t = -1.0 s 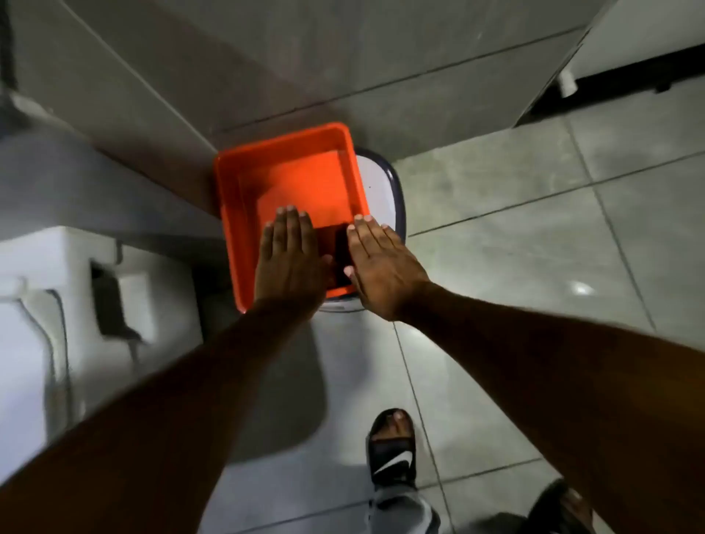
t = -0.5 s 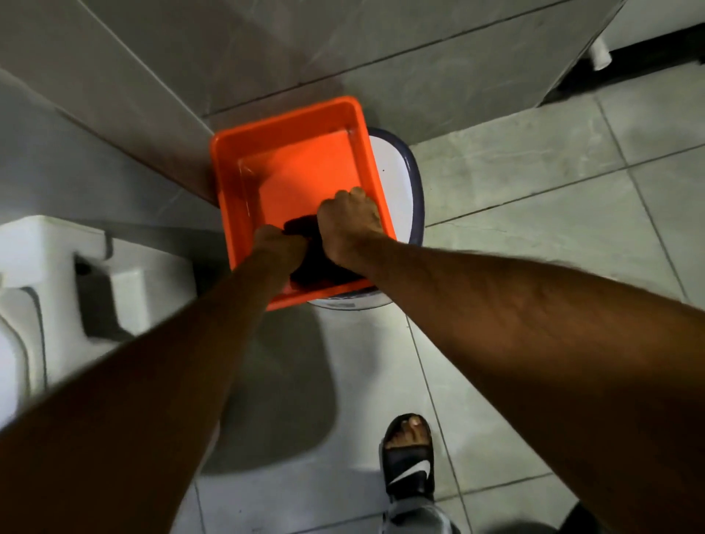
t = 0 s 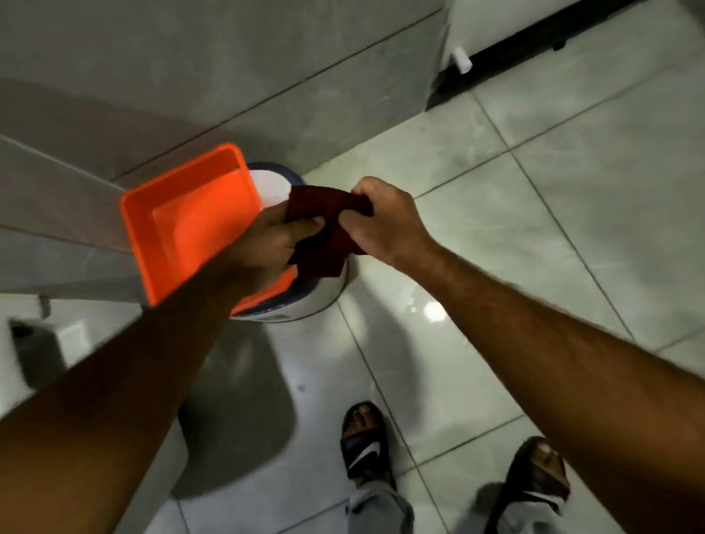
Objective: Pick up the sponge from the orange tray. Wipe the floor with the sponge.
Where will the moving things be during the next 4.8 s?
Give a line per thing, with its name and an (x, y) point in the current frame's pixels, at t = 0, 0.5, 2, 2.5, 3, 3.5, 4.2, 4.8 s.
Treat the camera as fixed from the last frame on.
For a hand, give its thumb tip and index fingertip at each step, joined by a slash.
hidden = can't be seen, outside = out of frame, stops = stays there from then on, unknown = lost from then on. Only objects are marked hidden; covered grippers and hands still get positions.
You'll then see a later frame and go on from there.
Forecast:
dark red sponge pad: (325, 228) (507, 320) (550, 334) (513, 355) (495, 357) (479, 308) (473, 313) (494, 334)
left hand: (320, 222)/(333, 208) (488, 306)/(476, 294) (432, 344)/(443, 286) (433, 343)/(442, 285) (433, 343)/(441, 284) (432, 344)/(440, 284) (430, 343)/(440, 284) (425, 340)/(442, 302)
right hand: (344, 214)/(353, 210) (519, 316)/(515, 305) (524, 343)/(534, 314) (498, 378)/(489, 349) (483, 383)/(472, 352) (456, 328)/(458, 297) (451, 333)/(451, 302) (467, 343)/(476, 313)

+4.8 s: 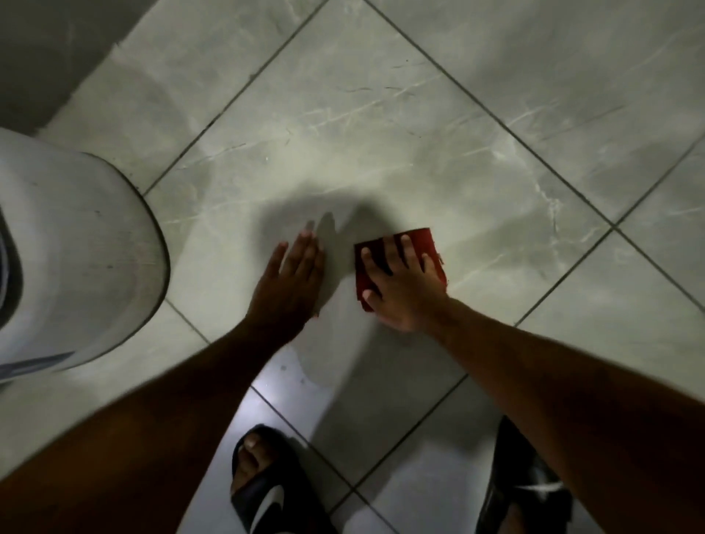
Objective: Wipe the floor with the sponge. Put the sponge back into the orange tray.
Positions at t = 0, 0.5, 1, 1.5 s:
dark red sponge pad: (400, 268) (349, 317) outside outside
left hand: (309, 312)/(310, 247) (360, 342)/(319, 279) outside outside
right hand: (366, 294)/(367, 247) (365, 333)/(365, 321) unknown

